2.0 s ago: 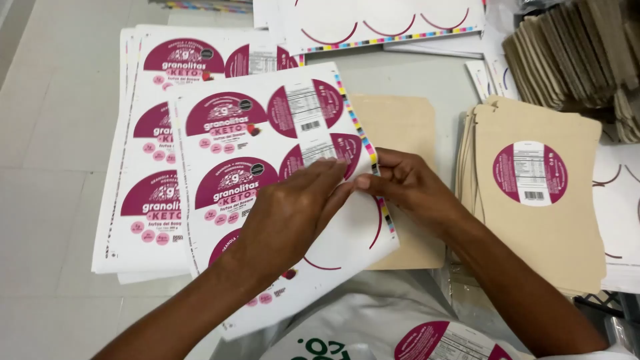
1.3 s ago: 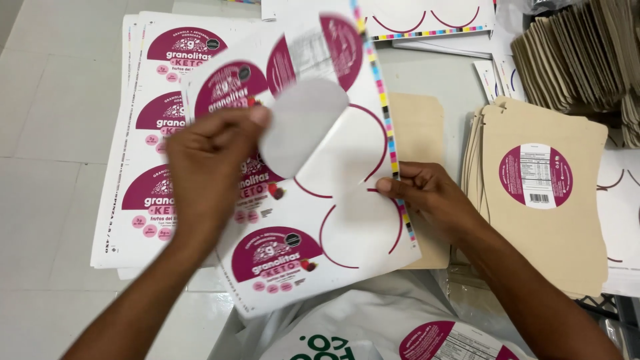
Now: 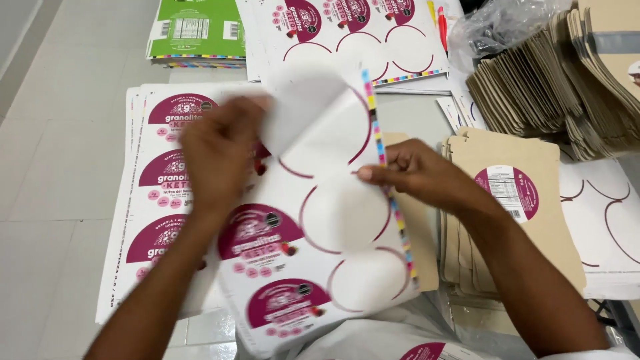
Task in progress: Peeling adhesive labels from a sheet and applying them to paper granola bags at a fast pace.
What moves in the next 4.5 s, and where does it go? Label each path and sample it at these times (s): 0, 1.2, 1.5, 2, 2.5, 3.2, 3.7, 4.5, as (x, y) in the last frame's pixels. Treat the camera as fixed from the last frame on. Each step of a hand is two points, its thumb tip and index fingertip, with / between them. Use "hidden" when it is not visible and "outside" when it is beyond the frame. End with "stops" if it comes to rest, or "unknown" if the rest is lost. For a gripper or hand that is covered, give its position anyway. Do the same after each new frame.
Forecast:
white sheet of magenta labels: (305, 210) (357, 46) stops
round magenta nutrition label: (305, 105) (350, 201) (377, 208) (371, 196) (372, 194) (494, 183) stops
round magenta nutrition label: hidden outside outside outside outside outside (329, 244) (368, 196)
kraft paper bag: (415, 220) (415, 220) (415, 220) (415, 220) (377, 216) (511, 212) stops
left hand: (253, 105)/(259, 125) (369, 260)/(367, 223) (349, 185)/(336, 208) (350, 181)/(335, 181) (337, 161)/(338, 139) (338, 359)/outside (300, 223)/(290, 233) (345, 167)/(338, 149)
right hand: (361, 176)/(371, 188) (379, 184)/(369, 206) (404, 189)/(404, 214) (396, 183)/(409, 203) (372, 249)/(367, 217) (410, 273)/(388, 273) (395, 236)/(372, 253) (394, 180)/(408, 192)

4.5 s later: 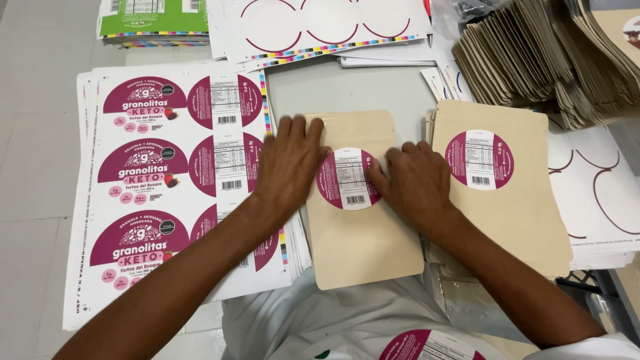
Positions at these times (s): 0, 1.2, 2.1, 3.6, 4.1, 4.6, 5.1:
white sheet of magenta labels: (176, 176) (176, 176) (176, 176) (177, 176) (199, 184) (213, 193) (241, 200)
round magenta nutrition label: (350, 178) (493, 165) (493, 165) hidden hidden hidden hidden
round magenta nutrition label: (432, 348) (445, 345) (355, 180) (492, 158) stops
round magenta nutrition label: (224, 102) (224, 102) (224, 102) (223, 102) (225, 105) (239, 112) (244, 119)
round magenta nutrition label: (229, 165) (229, 165) (229, 165) (230, 164) (244, 164) (261, 170) (280, 175)
round magenta nutrition label: (230, 235) (230, 235) (230, 235) (229, 234) (255, 229) (273, 232) (404, 325)
left hand: (324, 148)/(317, 129) (425, 307)/(427, 307) (331, 144)/(328, 149) (280, 296)/(270, 227) (310, 282)/(296, 252) (287, 258)/(291, 240) outside/(394, 353)
right hand: (376, 159)/(392, 171) (429, 341)/(428, 339) (374, 152)/(381, 164) (501, 160)/(525, 133) (307, 247)/(287, 244) (325, 258)/(308, 251) (364, 219)/(343, 215)

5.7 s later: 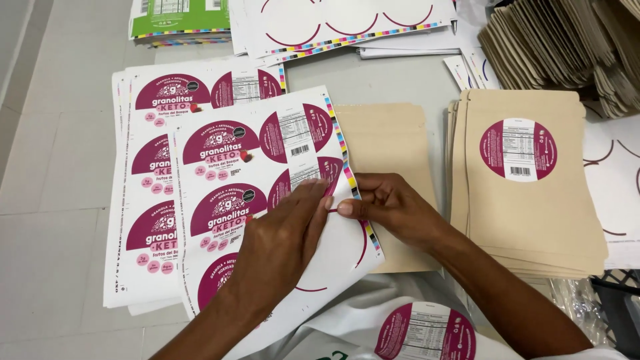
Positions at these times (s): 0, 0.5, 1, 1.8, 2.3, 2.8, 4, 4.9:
white sheet of magenta labels: (265, 205) (298, 170) (301, 178) (335, 52) (352, 18) stops
round magenta nutrition label: (295, 133) (319, 79) (318, 87) (118, 22) (356, 157) (380, 176) (509, 143) (512, 163)
round magenta nutrition label: (305, 180) (226, 188) (326, 348) stops
round magenta nutrition label: (426, 338) (426, 338) (426, 338) (426, 338) (426, 338) (426, 338) (426, 338) (373, 209)
kraft paper bag: (390, 168) (390, 168) (390, 168) (390, 168) (390, 168) (390, 168) (515, 166) (523, 180)
left hand: (327, 208)/(325, 185) (197, 210)/(213, 224) (344, 160)/(334, 107) (26, 10)/(77, 71) (357, 211)/(365, 174) (350, 151)/(341, 164) (402, 266)/(388, 269) (346, 183)/(347, 190)
right hand: (339, 208)/(319, 195) (385, 193)/(372, 183) (357, 135)/(341, 115) (424, 71)/(433, 81) (391, 121)/(382, 162) (401, 153)/(412, 173) (552, 154)/(579, 149) (451, 297)/(440, 308)

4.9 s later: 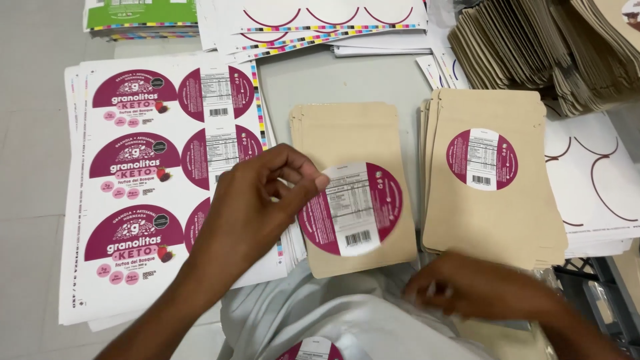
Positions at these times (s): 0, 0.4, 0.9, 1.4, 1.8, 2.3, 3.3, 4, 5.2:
white sheet of magenta labels: (172, 165) (172, 165) (172, 165) (172, 165) (172, 165) (172, 165) (172, 165) (172, 165) (208, 185)
round magenta nutrition label: (310, 351) (310, 351) (310, 351) (310, 351) (310, 351) (262, 348) (347, 169) (366, 177) (462, 162)
round magenta nutrition label: (350, 209) (355, 175) (350, 166) (348, 167) (466, 127) (471, 144) (471, 144) (471, 144) hidden
round magenta nutrition label: (216, 94) (216, 94) (216, 94) (216, 94) (216, 94) (216, 94) (216, 94) (216, 94) (244, 104)
round magenta nutrition label: (221, 156) (221, 156) (221, 156) (221, 156) (221, 156) (221, 156) (221, 156) (221, 156) (261, 165)
round magenta nutrition label: (198, 226) (198, 226) (198, 226) (198, 226) (198, 226) (198, 226) (198, 226) (198, 226) (265, 228)
kraft paper bag: (354, 185) (354, 185) (354, 185) (352, 189) (475, 144) (490, 169) (490, 169) (490, 169) hidden
kraft paper bag: hidden hidden hidden hidden (351, 190) (351, 190) (351, 190) (371, 188) (481, 184)
left hand: (323, 183)/(324, 190) (338, 137)/(331, 142) (332, 140)/(322, 129) (318, 127)/(315, 104) (299, 275)/(274, 297) (244, 325)/(245, 328) (324, 146)/(319, 131) (313, 154)/(305, 116) (299, 267)/(299, 238)
right hand: (428, 292)/(418, 304) (379, 148)/(387, 167) (373, 147)/(386, 152) (366, 218)/(374, 173) (508, 135)/(523, 133) (349, 345)/(332, 352) (370, 145)/(382, 150) (417, 174)/(419, 170) (315, 248)/(294, 235)

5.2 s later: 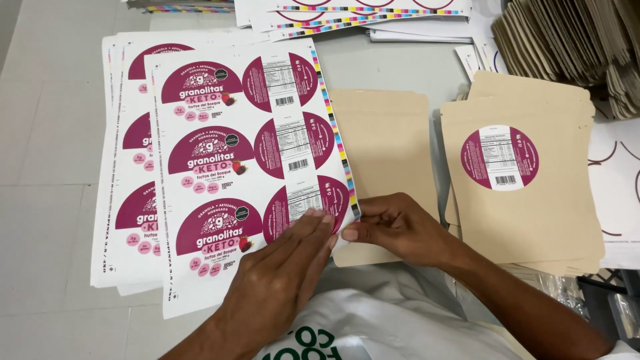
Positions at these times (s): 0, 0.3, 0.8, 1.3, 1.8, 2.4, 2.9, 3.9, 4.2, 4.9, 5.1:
white sheet of magenta labels: (250, 160) (276, 168) (289, 151) (289, 174) (304, 154) (293, 138) (315, 147) outside stops
round magenta nutrition label: (280, 82) (289, 73) (310, 75) (327, 93) (331, 78) (342, 41) (302, 24) (377, 156) (383, 160) (379, 152) (380, 151)
round magenta nutrition label: (294, 145) (313, 121) (332, 136) (335, 146) (332, 343) (319, 334) stops
round magenta nutrition label: (305, 208) (300, 181) (450, 338) stops
left hand: (328, 251)/(330, 222) (263, 177)/(275, 186) (403, 267)/(402, 225) (331, 154)/(340, 149) (254, 345)/(311, 296) (357, 102)/(358, 81) (252, 27)/(267, 26) (380, 206)/(376, 127) (362, 135)/(350, 156) (346, 117)/(339, 90) (347, 117)/(342, 89)
right hand: (345, 234)/(323, 219) (386, 224)/(370, 222) (374, 164)/(360, 158) (366, 175)/(347, 161) (382, 125)/(379, 131) (368, 110)/(356, 84) (379, 102)/(368, 106) (406, 122)/(407, 153) (411, 135)/(412, 157) (367, 164)/(366, 132) (362, 224)/(359, 174)

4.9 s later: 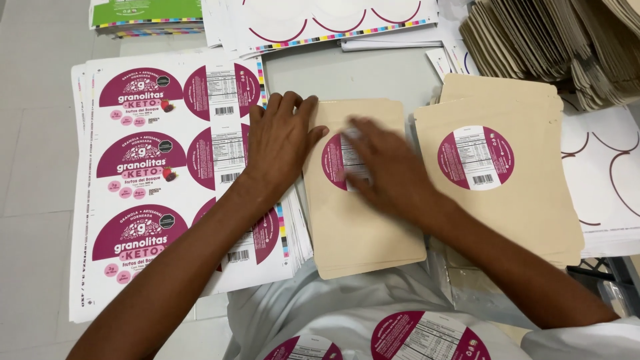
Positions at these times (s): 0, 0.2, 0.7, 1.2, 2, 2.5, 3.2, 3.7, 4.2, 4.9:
round magenta nutrition label: (354, 160) (354, 160) (389, 141) (504, 134) stops
round magenta nutrition label: (303, 350) (303, 350) (303, 350) (303, 350) (303, 350) (303, 350) (303, 350) (277, 335) (350, 186) (351, 169)
round magenta nutrition label: (430, 341) (430, 341) (430, 341) (437, 340) (357, 165) (353, 165) (470, 135) (477, 147) stops
kraft paper bag: (362, 186) (362, 186) (395, 155) (553, 161) stops
kraft paper bag: hidden hidden (360, 186) (360, 186) (360, 186) (360, 186) (478, 146) (481, 168) stops
left hand: (321, 127)/(312, 101) (322, 127)/(315, 100) (331, 117)/(316, 82) (419, 310)/(413, 309) (330, 134)/(324, 141) (319, 132)/(310, 106) (316, 242)/(307, 243) (255, 314)/(255, 323) (317, 159)/(312, 167) (317, 139)/(314, 116)
right hand: (345, 173)/(341, 141) (343, 232)/(338, 183) (450, 155)/(457, 150) (443, 308)/(416, 306) (383, 141)/(391, 156) (348, 173)/(343, 149) (524, 142)/(537, 121) (359, 343)/(342, 350) (384, 158)/(385, 184) (350, 174)/(354, 150)

